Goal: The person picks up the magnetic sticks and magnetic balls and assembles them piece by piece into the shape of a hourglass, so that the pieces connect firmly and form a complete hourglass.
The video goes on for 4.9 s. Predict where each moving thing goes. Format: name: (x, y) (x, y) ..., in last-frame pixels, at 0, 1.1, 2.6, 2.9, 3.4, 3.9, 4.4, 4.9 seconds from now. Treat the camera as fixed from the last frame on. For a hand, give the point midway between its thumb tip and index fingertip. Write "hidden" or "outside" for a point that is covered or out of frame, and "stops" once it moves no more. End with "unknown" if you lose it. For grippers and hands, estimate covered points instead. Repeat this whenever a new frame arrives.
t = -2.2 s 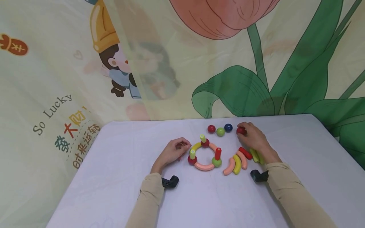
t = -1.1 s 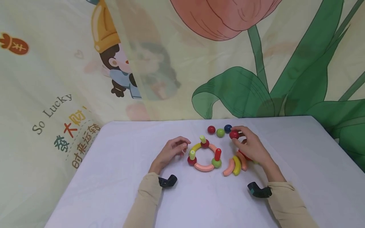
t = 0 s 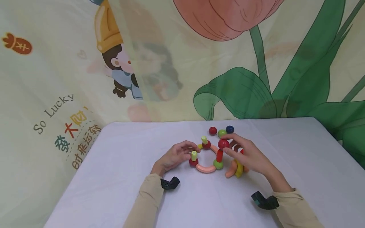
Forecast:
red magnetic ball: (224, 144) (215, 146) (204, 147) stops
left hand: (193, 153) (195, 154) (199, 141) (201, 145) (195, 141) (198, 147) stops
right hand: (221, 146) (216, 161) (210, 159) (211, 160) (212, 159) (223, 155) (239, 152) (251, 152)

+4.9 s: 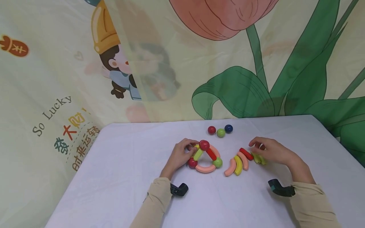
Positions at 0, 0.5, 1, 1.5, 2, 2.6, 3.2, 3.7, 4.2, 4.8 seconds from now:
light green straight magnetic stick: (262, 158) (262, 158) (263, 156) (264, 152) (262, 144) (253, 137) (240, 134) (228, 132) (221, 133) (212, 135)
right hand: (250, 150) (258, 155) (258, 154) (259, 148) (258, 140) (250, 133) (239, 131) (228, 130) (220, 131) (211, 132)

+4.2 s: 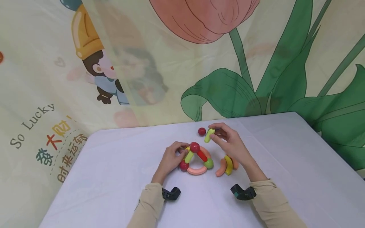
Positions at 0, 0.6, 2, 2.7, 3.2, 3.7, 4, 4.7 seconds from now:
light green straight magnetic stick: (209, 135) (201, 137) (195, 139) (193, 136) (191, 132) (191, 131) (191, 133) (194, 136)
light green straight magnetic stick: (245, 155) (245, 155) (245, 155) (245, 155) (246, 155) (246, 152) (244, 148) (230, 136)
right hand: (209, 132) (200, 134) (235, 138) (241, 152) (241, 153) (243, 149) (240, 144) (229, 133)

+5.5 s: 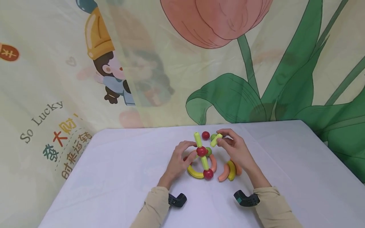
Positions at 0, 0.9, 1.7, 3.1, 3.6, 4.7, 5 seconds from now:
light green straight magnetic stick: (216, 140) (207, 141) stops
light green magnetic ball: (214, 137) (214, 137) (214, 137) (217, 141) (217, 136) (214, 126) (210, 124)
left hand: (197, 149) (205, 153) stops
right hand: (217, 137) (208, 135) (218, 135) (215, 141) (216, 135) (214, 125) (211, 123)

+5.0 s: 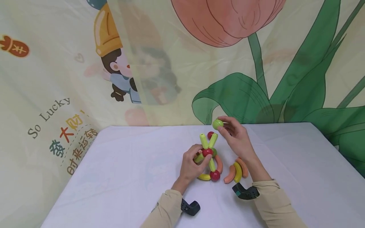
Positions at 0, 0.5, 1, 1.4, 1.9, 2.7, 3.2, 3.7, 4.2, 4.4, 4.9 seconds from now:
light green magnetic ball: (217, 124) (205, 125) (201, 129) (198, 130) (196, 131) stops
right hand: (218, 124) (205, 125) (200, 128) (197, 128) (199, 126) (217, 123) (223, 130) (226, 136) stops

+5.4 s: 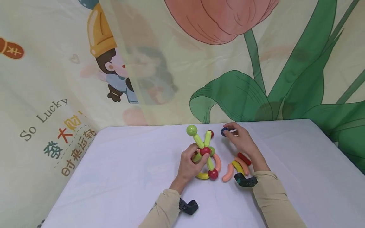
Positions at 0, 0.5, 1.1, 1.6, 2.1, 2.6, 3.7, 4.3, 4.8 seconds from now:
dark blue magnetic ball: (225, 132) (223, 130) (217, 130) stops
pink curved magnetic stick: (244, 165) (244, 165) (244, 165) (244, 165) (244, 165) (244, 165) (242, 164) (246, 156) (241, 139)
left hand: (207, 151) (207, 153) (209, 154) (210, 155) (210, 155) (210, 154) (215, 155) stops
right hand: (223, 129) (222, 126) (217, 128) (216, 128) (224, 126) (239, 158) (243, 168) (248, 158) (242, 139)

